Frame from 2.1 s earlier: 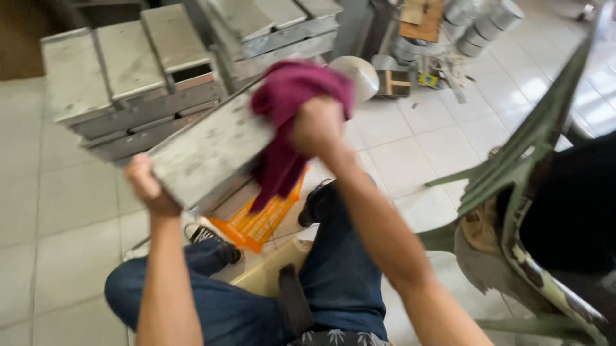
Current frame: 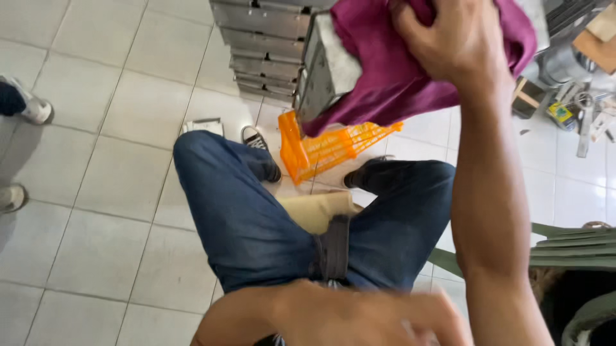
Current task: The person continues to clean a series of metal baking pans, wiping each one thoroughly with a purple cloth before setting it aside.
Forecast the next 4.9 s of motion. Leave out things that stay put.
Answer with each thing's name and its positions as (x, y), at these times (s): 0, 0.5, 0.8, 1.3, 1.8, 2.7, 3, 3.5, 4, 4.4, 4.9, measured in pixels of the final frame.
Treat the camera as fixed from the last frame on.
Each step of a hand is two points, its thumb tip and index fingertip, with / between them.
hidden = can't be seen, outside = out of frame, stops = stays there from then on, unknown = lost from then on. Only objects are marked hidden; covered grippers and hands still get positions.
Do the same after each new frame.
metal three-loaf baking pan: (414, 48) (436, 33) (431, 56) (421, 75) (432, 62) (411, 85) (430, 74) (413, 77) (379, 87) (349, 107) (342, 97)
purple cloth: (414, 62) (426, 34) (391, 67) (477, 108) (531, 71) (485, 70) (379, 83) (537, 90) (495, 86) (422, 72) (410, 74)
right hand: (409, 3)/(443, 22) (401, 33)/(424, 11) (366, 65)/(381, 41) (567, 4)/outside (485, 12)/(482, 29) (480, 57)/(497, 46) (355, 98)/(353, 86) (569, 80)/(565, 77) (519, 52)/(518, 53) (401, 57)/(407, 65) (382, 76)/(390, 77)

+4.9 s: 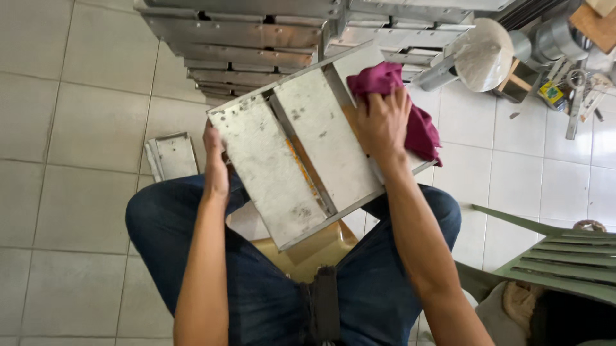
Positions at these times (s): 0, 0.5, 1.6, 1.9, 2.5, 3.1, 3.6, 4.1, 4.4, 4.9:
purple cloth: (395, 108) (340, 147) (288, 102) (286, 93) (289, 100) (316, 203) (368, 143) (375, 86) (381, 56) (374, 86)
left hand: (215, 135)/(210, 127) (227, 146)/(210, 130) (220, 145)/(207, 129) (221, 148)/(205, 131) (222, 148)/(207, 130) (211, 149)/(211, 132) (235, 145)/(213, 132) (240, 150)/(218, 132) (231, 153)/(215, 136) (233, 149)/(213, 132)
right hand: (362, 110)/(372, 110) (310, 174)/(302, 149) (273, 120)/(254, 98) (255, 114)/(240, 95) (243, 125)/(235, 108) (302, 268)/(298, 253) (345, 169)/(347, 148) (353, 88)/(357, 73) (366, 55)/(370, 45) (348, 92)/(347, 73)

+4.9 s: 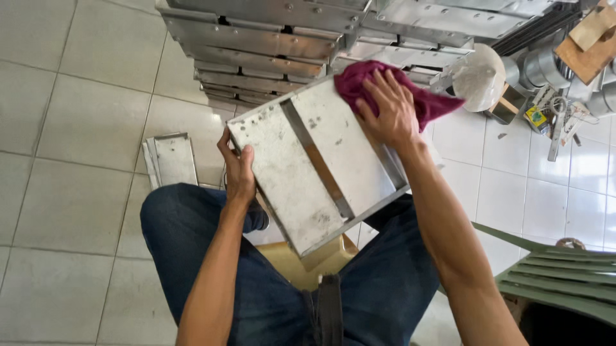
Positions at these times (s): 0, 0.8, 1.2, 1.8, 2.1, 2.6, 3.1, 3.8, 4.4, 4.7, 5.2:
purple cloth: (390, 94) (487, 157) (417, 121) (375, 83) (342, 102) (358, 204) (306, 115) (335, 142) (325, 102) (340, 126) (365, 130)
right hand: (364, 98)/(365, 80) (500, 156)/(500, 143) (426, 135)/(425, 123) (360, 102)/(355, 78) (321, 132)/(311, 121) (362, 207)/(354, 189) (311, 142)/(292, 116) (335, 201)/(334, 186) (310, 140)/(307, 126) (335, 197)/(330, 184) (389, 145)/(384, 131)

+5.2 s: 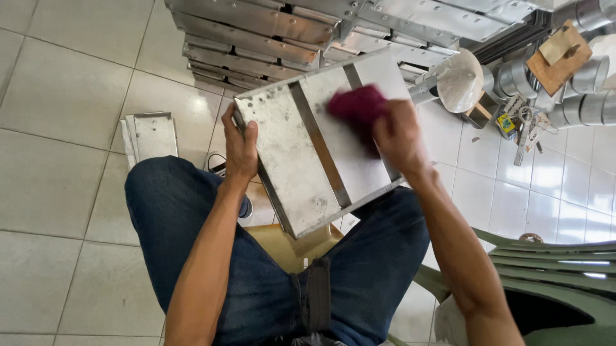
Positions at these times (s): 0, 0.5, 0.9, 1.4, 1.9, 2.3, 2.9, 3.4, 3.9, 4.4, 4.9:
metal three-loaf baking pan: (337, 139) (335, 141) (334, 143) (333, 139) (338, 142) (337, 138) (341, 135) (350, 136) (342, 138) (399, 161) (411, 160)
purple cloth: (361, 113) (343, 80) (352, 95) (372, 144) (350, 84) (363, 116) (411, 137) (439, 152) (475, 147) (574, 157) (536, 170)
left hand: (255, 124)/(235, 106) (254, 129)/(235, 111) (254, 129)/(235, 114) (258, 125)/(240, 112) (261, 132)/(248, 121) (256, 129)/(243, 118) (264, 127)/(248, 116) (271, 128)/(257, 120) (262, 117)/(250, 114) (254, 116)/(271, 115) (288, 157)/(284, 186)
right hand: (382, 129)/(379, 115) (328, 100)/(349, 75) (353, 101)/(360, 103) (360, 148)/(378, 149) (353, 86)/(350, 85) (366, 129)/(368, 112) (412, 157)/(419, 137) (436, 177)/(436, 166) (474, 161)/(470, 155) (609, 168)/(598, 137) (575, 139)/(558, 154)

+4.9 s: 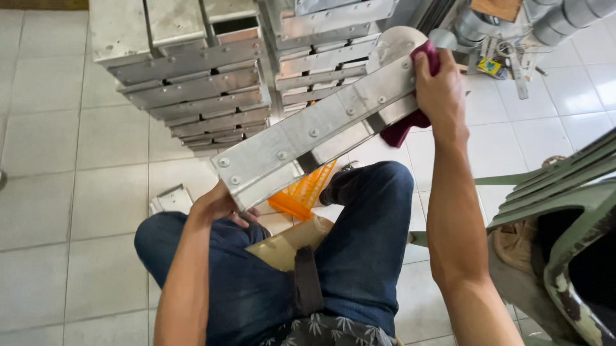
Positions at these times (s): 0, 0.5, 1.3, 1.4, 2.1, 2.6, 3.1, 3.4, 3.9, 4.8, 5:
metal three-loaf baking pan: (322, 135) (308, 127) (300, 129) (297, 123) (288, 119) (288, 120) (290, 120) (284, 122) (292, 112) (305, 147) (285, 142)
purple cloth: (416, 96) (421, 54) (280, 108) (317, 73) (381, 127) (292, 152) (404, 66) (331, 67) (446, 24) (399, 69) (382, 97)
left hand: (237, 174)/(252, 200) (251, 201)/(210, 162) (237, 199)/(203, 154) (238, 197)/(203, 153) (237, 196)/(200, 154) (236, 199)/(196, 154) (239, 199)/(202, 159) (237, 197)/(200, 161) (250, 203)/(202, 159) (198, 194)/(191, 170) (207, 170)/(178, 153)
right hand: (422, 59)/(425, 76) (441, 50)/(434, 45) (268, 128)/(269, 113) (305, 93)/(309, 80) (413, 150)/(402, 125) (295, 181)/(294, 185) (376, 89)/(370, 64) (326, 71)/(337, 65) (477, 16)/(474, 10) (423, 82)/(419, 88) (392, 102)/(387, 110)

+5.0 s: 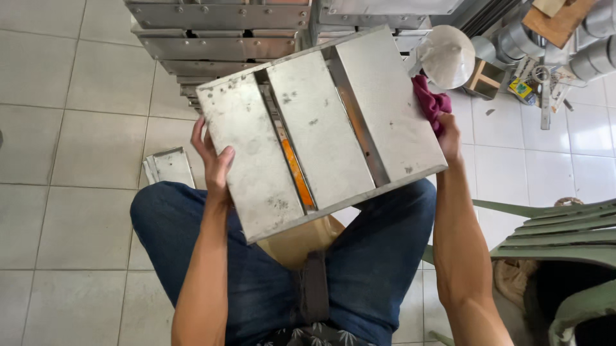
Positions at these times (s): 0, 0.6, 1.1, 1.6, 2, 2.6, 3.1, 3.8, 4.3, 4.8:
metal three-loaf baking pan: (321, 133) (311, 134) (310, 141) (312, 146) (308, 146) (300, 144) (308, 147) (311, 150) (308, 153) (318, 151)
purple cloth: (432, 103) (403, 107) (387, 122) (300, 123) (297, 122) (293, 130) (310, 152) (320, 167) (319, 160) (350, 213)
left hand: (232, 150)/(200, 124) (244, 152)/(215, 120) (231, 143)/(216, 133) (237, 146)/(204, 134) (239, 149)/(209, 135) (234, 149)/(208, 137) (242, 150)/(215, 133) (243, 153)/(221, 135) (243, 150)/(222, 133) (249, 148)/(216, 130)
right hand: (442, 110)/(435, 117) (401, 109)/(405, 100) (374, 127)/(414, 104) (275, 117)/(276, 102) (288, 140)/(286, 122) (283, 112)/(272, 94) (286, 131)/(287, 121) (292, 148)/(292, 142) (281, 120)/(285, 116) (324, 202)/(330, 192)

